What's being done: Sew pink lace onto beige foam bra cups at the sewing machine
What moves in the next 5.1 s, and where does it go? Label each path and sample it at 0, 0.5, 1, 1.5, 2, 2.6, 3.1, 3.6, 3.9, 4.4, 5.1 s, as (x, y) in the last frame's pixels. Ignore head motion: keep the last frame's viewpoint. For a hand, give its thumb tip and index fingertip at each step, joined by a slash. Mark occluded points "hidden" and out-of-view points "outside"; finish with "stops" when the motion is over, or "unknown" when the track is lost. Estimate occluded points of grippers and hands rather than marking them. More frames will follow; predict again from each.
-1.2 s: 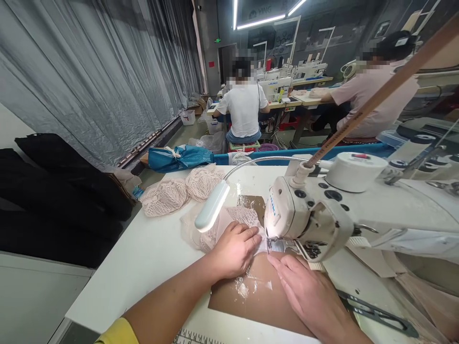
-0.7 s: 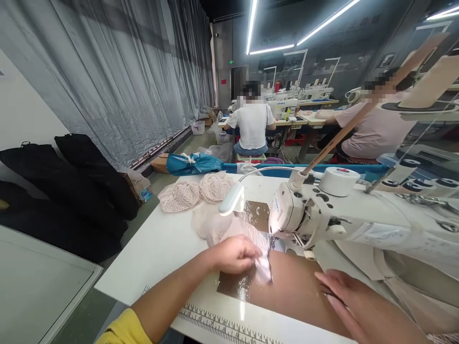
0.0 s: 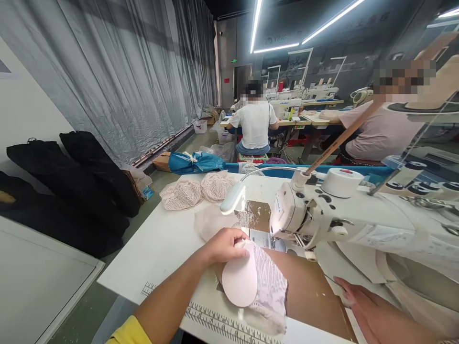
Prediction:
foam bra cup with pink lace: (253, 282) (258, 301) (259, 301) (257, 300) (256, 301) (260, 299) (259, 296) (257, 297) (257, 298) (257, 299) (259, 301)
black thread snips: (344, 296) (279, 264) (278, 269) (277, 269) (276, 269) (279, 266) (279, 265) (276, 265) (277, 269) (276, 269) (273, 268)
left hand: (246, 254)/(248, 244) (263, 272)/(260, 265) (261, 275)/(259, 264) (267, 269)/(266, 270) (267, 273)/(264, 274) (243, 272)/(246, 261) (256, 275)/(257, 256) (267, 272)/(268, 273) (267, 272)/(266, 275) (267, 274)/(260, 276) (261, 272)/(257, 271)
right hand: (353, 299)/(328, 285) (271, 266)/(268, 264) (268, 265)/(268, 275) (272, 268)/(263, 265) (269, 267)/(265, 274) (269, 265)/(273, 279) (270, 264)/(276, 280) (274, 264)/(266, 266) (270, 269)/(264, 270) (268, 271)/(261, 270) (267, 268)/(260, 268)

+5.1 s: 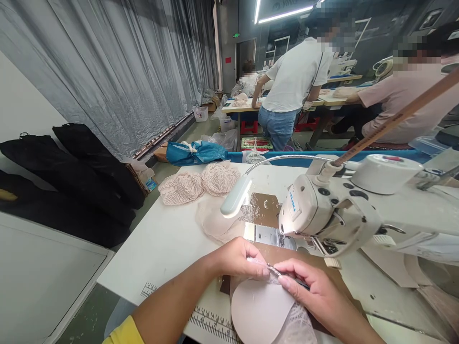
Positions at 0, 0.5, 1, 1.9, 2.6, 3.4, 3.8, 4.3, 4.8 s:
foam bra cup with pink lace: (268, 311) (269, 312) (269, 315) (274, 310) (270, 312) (271, 312) (273, 305) (299, 320) (299, 320)
foam bra cup with pink lace: (217, 220) (217, 220) (217, 220) (217, 220) (217, 220) (217, 220) (227, 248) (228, 276) (227, 300)
black thread snips: (287, 277) (285, 277) (284, 277) (292, 276) (289, 273) (290, 262) (277, 310) (274, 262) (275, 264)
left hand: (271, 278)/(265, 274) (275, 281)/(263, 281) (272, 285)/(260, 280) (255, 269)/(249, 261) (274, 276)/(269, 274) (265, 276)/(248, 277) (239, 233)/(238, 222) (250, 242)/(248, 247) (263, 271)/(259, 262)
right hand: (278, 274)/(268, 272) (275, 272)/(267, 276) (272, 275)/(265, 277) (273, 272)/(282, 285) (283, 271)/(271, 265) (285, 263)/(281, 260) (296, 312)/(283, 315) (261, 264)/(255, 253) (261, 260)/(270, 274)

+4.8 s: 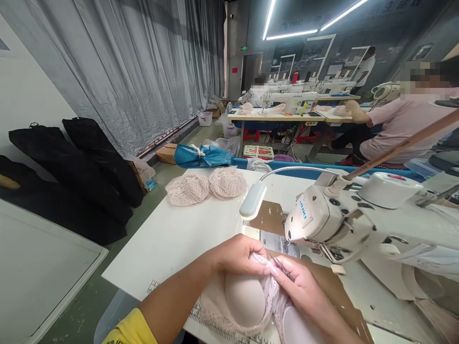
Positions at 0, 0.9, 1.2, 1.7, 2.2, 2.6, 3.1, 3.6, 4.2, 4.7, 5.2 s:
foam bra cup with pink lace: (242, 298) (251, 297) (251, 299) (249, 291) (253, 295) (252, 294) (253, 292) (255, 295) (254, 299) (260, 296) (260, 295)
left hand: (271, 275)/(266, 266) (276, 271)/(270, 272) (268, 279)/(263, 274) (255, 260)/(251, 259) (267, 276)/(264, 265) (272, 275)/(267, 269) (272, 266)/(267, 265) (271, 270)/(266, 269) (274, 279)/(263, 275) (261, 279)/(264, 268) (253, 261)/(255, 256)
right hand: (270, 264)/(277, 279) (278, 265)/(270, 265) (271, 268)/(268, 266) (274, 261)/(268, 268) (274, 265)/(274, 276) (279, 263)/(271, 255) (278, 267)/(270, 261) (278, 263)/(271, 264) (273, 268)/(267, 272) (273, 266)/(273, 273) (278, 262)/(282, 275)

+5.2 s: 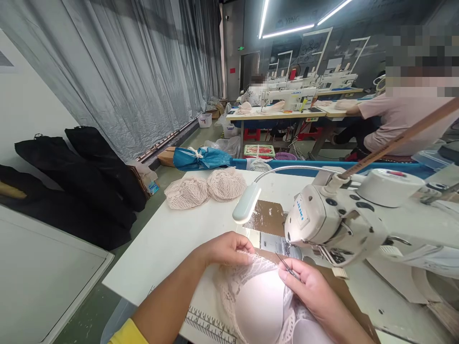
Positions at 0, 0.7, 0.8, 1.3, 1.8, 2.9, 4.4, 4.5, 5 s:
foam bra cup with pink lace: (257, 302) (248, 303) (248, 303) (251, 306) (256, 308) (263, 274) (261, 251) (261, 251) (262, 246)
black thread snips: (288, 268) (286, 277) (286, 277) (278, 275) (286, 270) (301, 285) (293, 282) (293, 282) (297, 279)
left hand: (252, 265)/(254, 260) (262, 272)/(259, 269) (263, 273)/(259, 270) (271, 277)/(265, 276) (272, 275)/(269, 274) (272, 246)/(275, 244) (274, 260)/(288, 254) (275, 261)/(288, 255) (276, 258)/(285, 246)
right hand: (277, 266)/(283, 280) (274, 275)/(279, 285) (275, 275)/(274, 279) (275, 274)/(267, 271) (281, 267)/(275, 266) (317, 293)/(287, 266) (314, 289)/(287, 263) (314, 288)/(287, 262) (305, 279)/(286, 261)

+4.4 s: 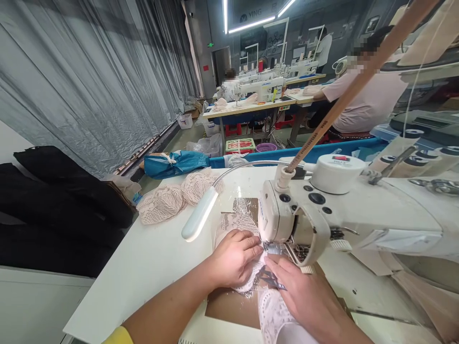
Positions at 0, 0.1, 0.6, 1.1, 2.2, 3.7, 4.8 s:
foam bra cup with pink lace: (240, 253) (240, 254) (240, 247) (242, 315) (241, 324) (243, 316) (234, 330)
black thread snips: (273, 279) (273, 279) (276, 276) (284, 276) (271, 268) (274, 272) (265, 283)
left hand: (251, 262)/(264, 251) (252, 263)/(265, 253) (253, 258)/(261, 243) (240, 276)/(244, 274) (242, 280)/(243, 289) (238, 277)/(242, 283) (253, 295)/(248, 291)
right hand: (292, 283)/(266, 260) (292, 282)/(266, 259) (283, 274)/(265, 258) (272, 270)/(262, 260) (258, 272)/(260, 287) (261, 275)/(261, 285) (258, 282)/(252, 283)

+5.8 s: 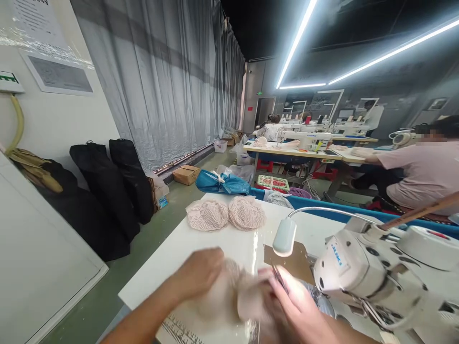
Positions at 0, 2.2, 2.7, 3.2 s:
foam bra cup with pink lace: hidden outside (283, 323) (243, 303)
left hand: (218, 267)/(219, 266) outside (261, 341)/(259, 340) outside

